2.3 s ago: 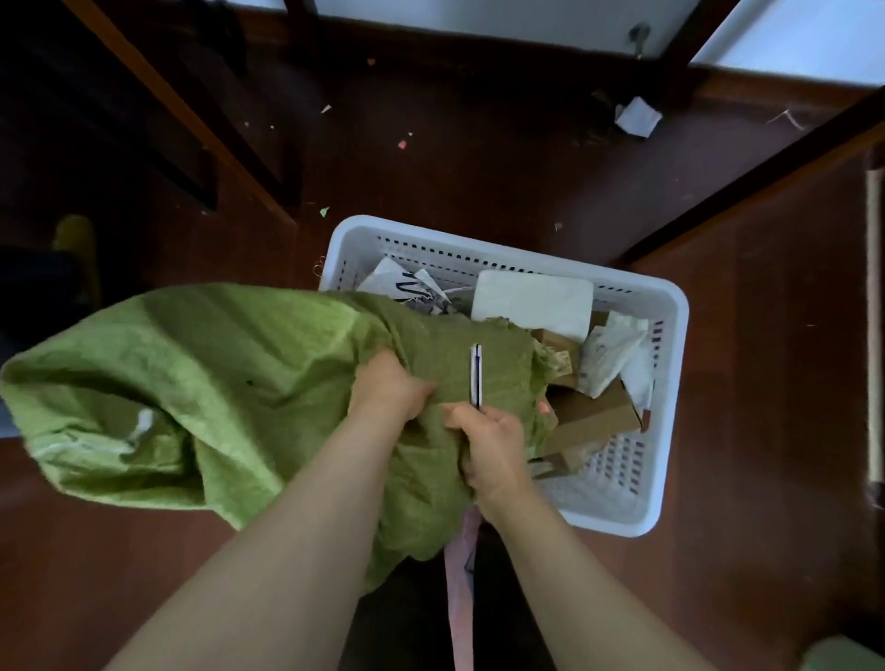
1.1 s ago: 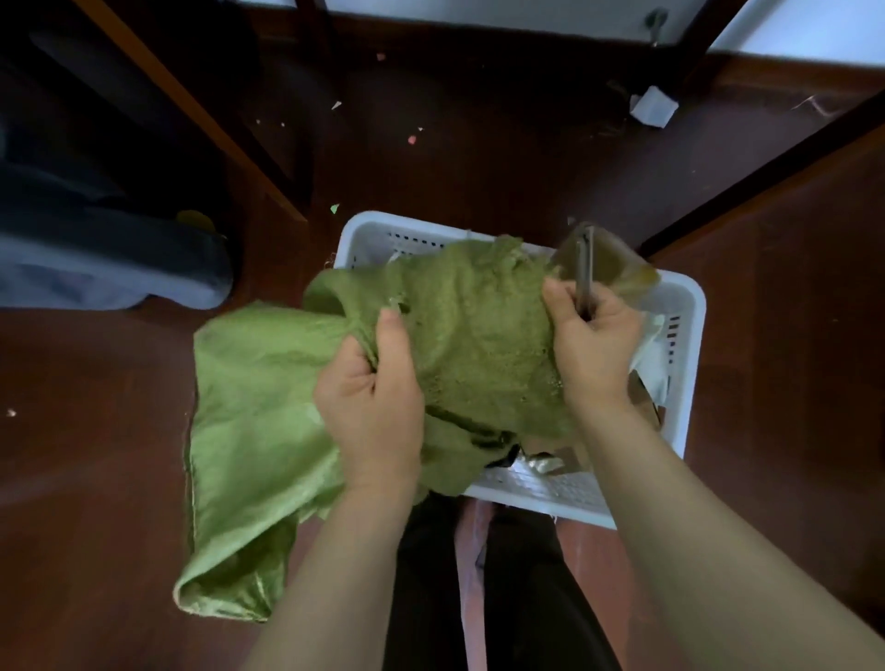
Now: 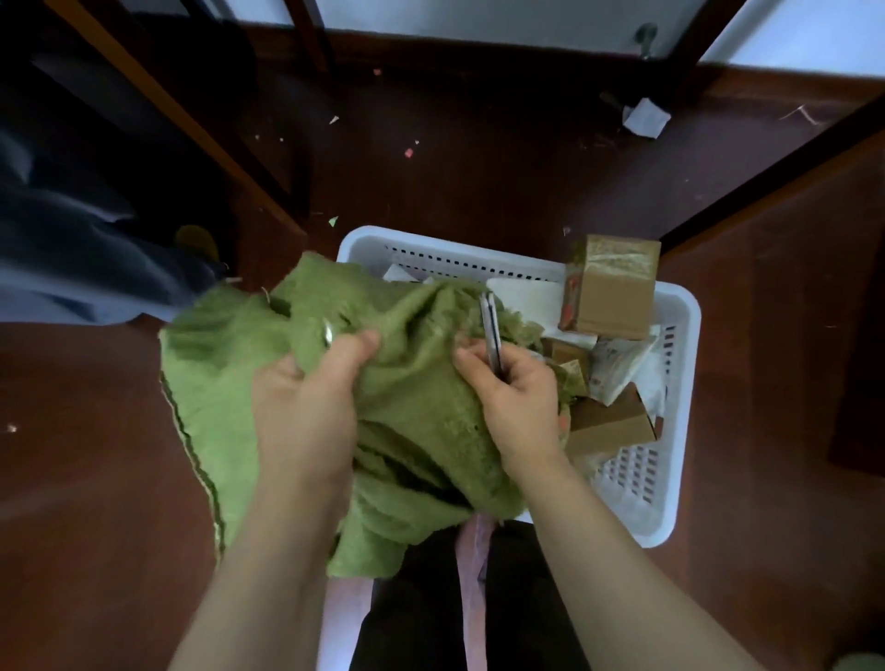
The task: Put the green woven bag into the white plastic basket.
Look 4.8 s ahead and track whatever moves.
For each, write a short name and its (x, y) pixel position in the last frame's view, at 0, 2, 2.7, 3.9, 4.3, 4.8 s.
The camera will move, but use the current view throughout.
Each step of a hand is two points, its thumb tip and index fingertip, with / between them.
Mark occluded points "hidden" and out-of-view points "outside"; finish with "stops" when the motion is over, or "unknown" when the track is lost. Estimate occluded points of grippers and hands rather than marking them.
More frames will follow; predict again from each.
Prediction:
green woven bag: (366, 408) (275, 333) (315, 432) (367, 473) (362, 447) (319, 462)
silver utility knife: (492, 335) (498, 366) (452, 370) (471, 397) (497, 424) (479, 339)
left hand: (380, 339)/(384, 342) (296, 365)/(300, 391) (324, 494)/(342, 511) (363, 370)/(347, 401) (383, 385)/(367, 397) (443, 438)/(437, 425)
right hand: (459, 351)/(461, 373) (462, 384)/(461, 401) (422, 396)/(426, 395) (443, 413)/(443, 434) (449, 441)/(448, 454) (435, 378)/(453, 381)

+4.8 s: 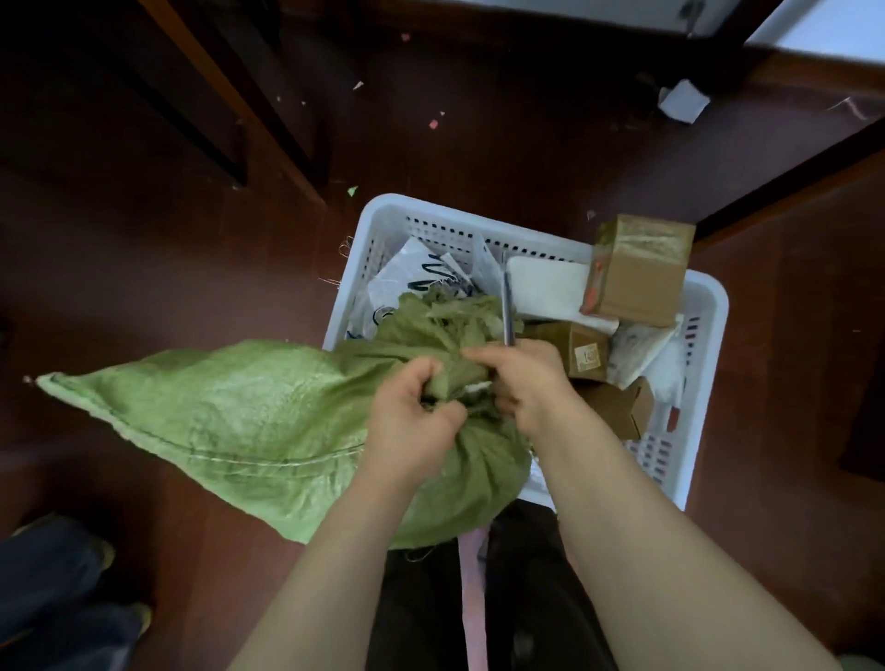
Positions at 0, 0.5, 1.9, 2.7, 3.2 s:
green woven bag: (339, 422) (363, 405) hidden hidden hidden
silver utility knife: (506, 310) (624, 276) hidden hidden hidden
left hand: (465, 407)/(462, 392) (426, 354)/(422, 325) unknown
right hand: (459, 347)/(477, 352) (560, 290)/(565, 301) unknown

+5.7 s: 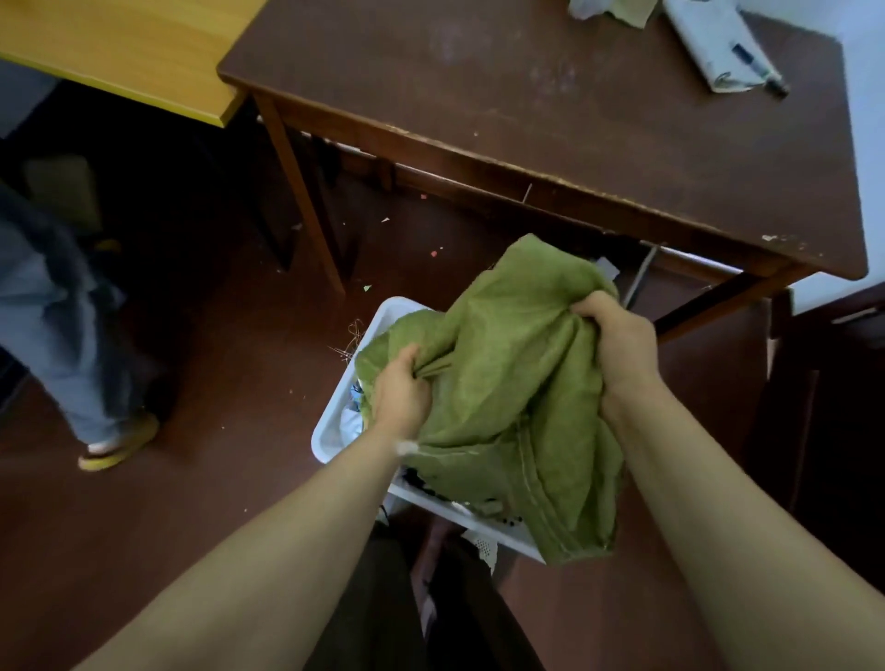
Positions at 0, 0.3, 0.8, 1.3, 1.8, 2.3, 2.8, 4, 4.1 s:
green woven bag: (512, 387) (521, 395) (491, 434) (490, 432) (491, 430) (517, 428) (516, 438) (490, 421) (495, 429)
silver utility knife: (639, 277) (655, 317) (486, 352) (566, 342) (528, 356) (436, 390) (484, 354) (493, 426) (497, 417)
left hand: (436, 364)/(454, 350) (444, 374)/(461, 350) (484, 416)/(503, 398) (375, 443)/(364, 423) (428, 425)/(429, 418) (467, 429)/(472, 430) (458, 404)/(437, 398) (470, 426)/(469, 438) (475, 400)/(475, 424)
right hand: (573, 299)/(566, 304) (605, 342)/(609, 355) (468, 375)/(496, 387) (569, 369)/(565, 371) (530, 368)/(537, 367) (444, 407)/(457, 401) (467, 367)/(475, 382) (486, 470)/(499, 394) (501, 452)/(492, 398)

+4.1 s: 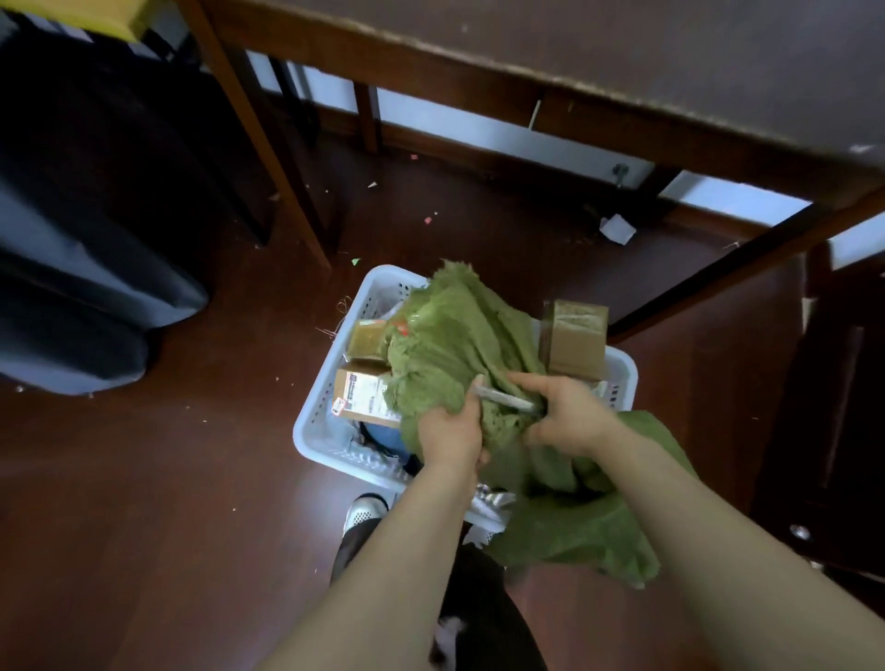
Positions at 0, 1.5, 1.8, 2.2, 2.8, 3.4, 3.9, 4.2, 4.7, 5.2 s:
green woven bag: (505, 415) (492, 431) (472, 407) (461, 404) (465, 397) (482, 374) (481, 397) (481, 402) (491, 399) (491, 413)
silver utility knife: (506, 400) (554, 272) (537, 295) (568, 276) (532, 289) (501, 301) (544, 282) (535, 294) (557, 325) (534, 335)
left hand: (477, 379)/(478, 410) (455, 301)/(465, 341) (472, 300)/(478, 339) (395, 421)/(351, 376) (468, 356)/(472, 356) (432, 368)/(419, 393) (384, 309)/(377, 304) (445, 314)/(422, 294) (424, 332)/(413, 328) (501, 399)/(492, 398)
right hand: (513, 444)/(499, 375) (526, 299)/(533, 318) (503, 313)/(495, 336) (507, 319)/(489, 327) (445, 420)/(447, 329) (519, 345)/(507, 339) (509, 332)/(522, 328) (509, 342)/(512, 342) (535, 349)/(537, 354) (529, 396)/(523, 386)

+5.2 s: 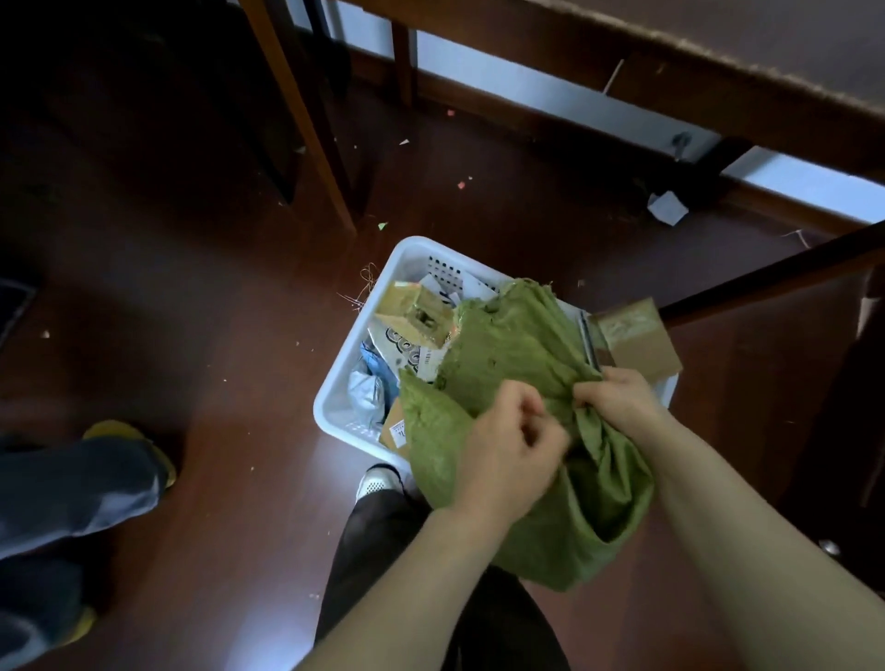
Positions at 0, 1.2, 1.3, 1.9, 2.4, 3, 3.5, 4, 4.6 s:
green woven bag: (532, 422) (565, 423) (572, 425) (567, 419) (545, 415) (542, 441) (548, 422) (580, 432) (543, 459)
silver utility knife: (589, 342) (641, 340) (674, 347) (654, 349) (633, 340) (693, 362) (782, 363) (645, 354) (650, 405)
white padded mailer: hidden (520, 352) (518, 348) (493, 326) (510, 333) stops
left hand: (552, 417)/(543, 416) (492, 392)/(488, 407) (478, 393)/(471, 405) (520, 403)/(487, 374) (511, 374)/(451, 382) (433, 335)/(442, 350) (471, 339)/(476, 339) (576, 477)/(613, 461) (528, 370)/(554, 352)
right hand: (575, 407)/(571, 398) (611, 357)/(616, 364) (638, 361)/(642, 370) (618, 356)/(619, 365) (598, 366)/(587, 371) (646, 414)/(648, 383) (715, 399)/(724, 415) (618, 353)/(601, 385) (628, 390)/(598, 405)

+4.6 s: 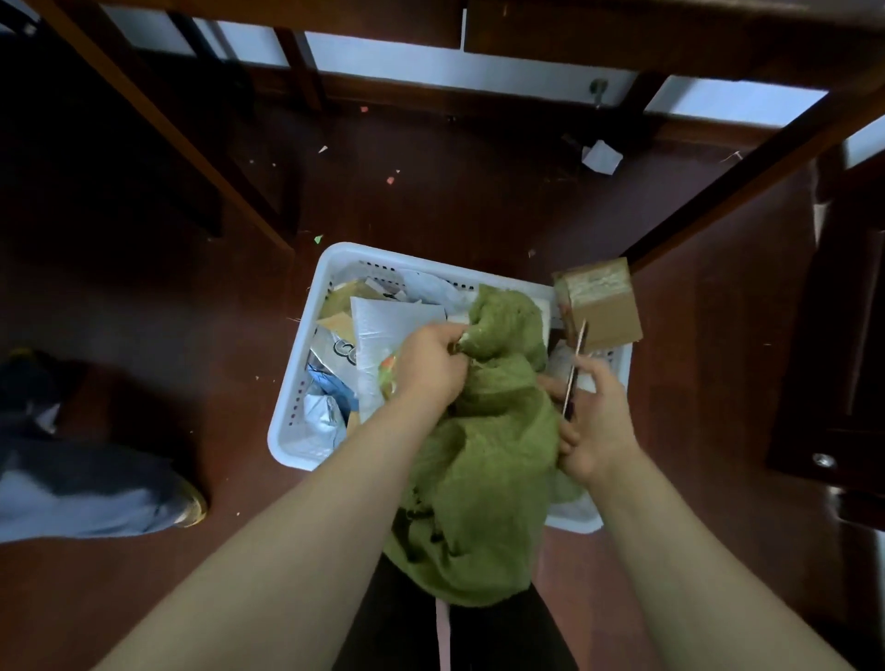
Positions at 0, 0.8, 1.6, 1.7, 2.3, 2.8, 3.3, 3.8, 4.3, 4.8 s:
green woven bag: (484, 450) (518, 454) (508, 447) (509, 443) (545, 475) (544, 477) (550, 468) (567, 473) (579, 448) (552, 405)
silver utility knife: (574, 369) (646, 334) (565, 368) (585, 354) (595, 350) (612, 364) (630, 394) (654, 334) (711, 284) (795, 470)
taped box with red label: hidden (434, 361) (456, 287) (456, 287) (456, 287) (456, 287) (456, 287) (456, 287) (456, 287) hidden
blue and white mailers: hidden hidden hidden hidden (499, 380) (479, 370) (456, 346) (416, 386) stops
left hand: (451, 360)/(476, 334) (406, 377)/(393, 354) (463, 364)/(453, 337) (477, 386)/(472, 351) (521, 414)/(518, 374) (472, 370)/(410, 342) (436, 345)/(420, 348) (542, 479)/(549, 393) (544, 499)/(480, 359) (471, 346)/(506, 340)
right hand: (549, 359)/(523, 381) (581, 371)/(569, 370) (538, 401)/(545, 398) (542, 375)/(555, 392) (547, 377)/(529, 379) (562, 403)/(557, 401) (595, 424)/(606, 434) (582, 363)/(590, 373) (627, 328)/(624, 321) (729, 460)/(709, 493)

